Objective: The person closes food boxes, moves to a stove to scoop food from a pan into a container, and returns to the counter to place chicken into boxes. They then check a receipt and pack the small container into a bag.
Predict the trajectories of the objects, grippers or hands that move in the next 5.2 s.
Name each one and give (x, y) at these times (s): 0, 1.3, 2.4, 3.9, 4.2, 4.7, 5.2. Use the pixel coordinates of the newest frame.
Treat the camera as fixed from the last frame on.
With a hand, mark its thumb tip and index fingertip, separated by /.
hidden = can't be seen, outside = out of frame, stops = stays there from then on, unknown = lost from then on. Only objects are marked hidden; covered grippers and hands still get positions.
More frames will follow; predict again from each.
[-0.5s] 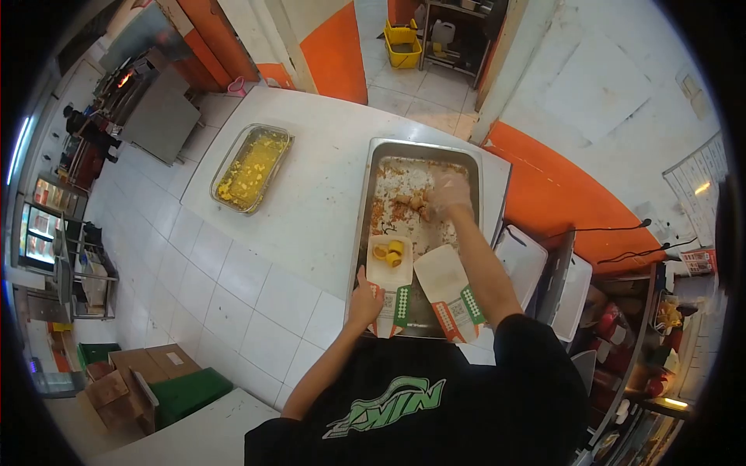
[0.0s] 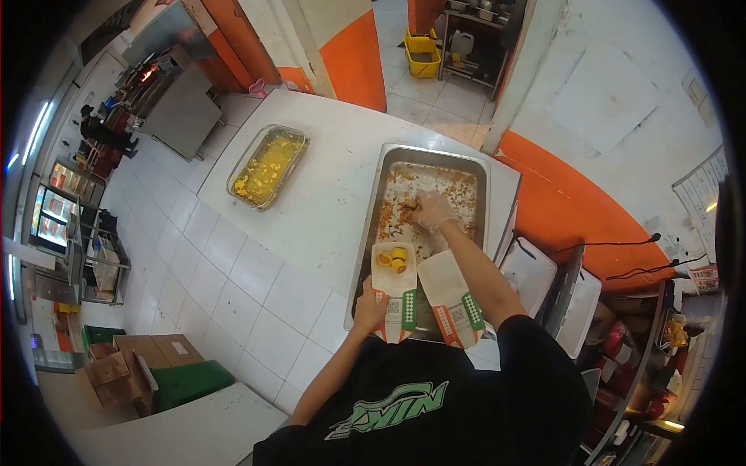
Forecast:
paper food box with yellow rolls: (394, 289) (388, 283) (504, 462) outside stops
paper food box for fried chicken: (450, 297) (440, 293) outside outside stops
fried chicken pieces: (413, 211) (456, 274) outside hidden hidden hidden hidden
left hand: (387, 297)/(369, 275) (375, 279)/(376, 274) (507, 461)/(514, 449) unknown
right hand: (416, 211)/(421, 200) (464, 288)/(483, 276) outside unknown

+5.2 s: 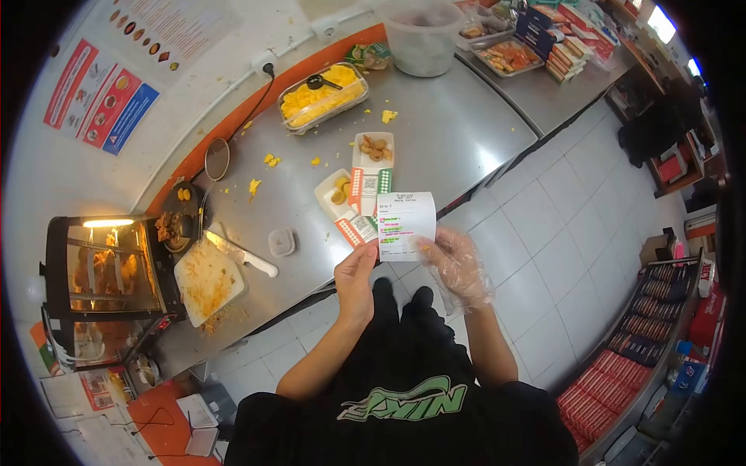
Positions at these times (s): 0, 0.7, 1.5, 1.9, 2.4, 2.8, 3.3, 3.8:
white paper receipt: (406, 226) (416, 150) (427, 173) (408, 177) (410, 165) (414, 161) (419, 155) (419, 155)
small clear plastic container: (281, 242) (281, 242) (281, 242) (281, 242) (288, 221) (442, 140) (477, 127) (474, 126)
left hand: (372, 249)/(379, 239) (399, 177)/(398, 174) (380, 189)/(395, 194) (391, 192)/(396, 190) (302, 222)/(279, 207) (449, 155)/(442, 126) (480, 137)/(472, 115) (482, 131)/(470, 108)
right hand: (420, 241)/(416, 240) (434, 161)/(435, 167) (439, 177)/(443, 183) (415, 168)/(426, 163) (411, 160)/(413, 159) (440, 155)/(446, 133) (482, 136)/(482, 117) (478, 137)/(479, 115)

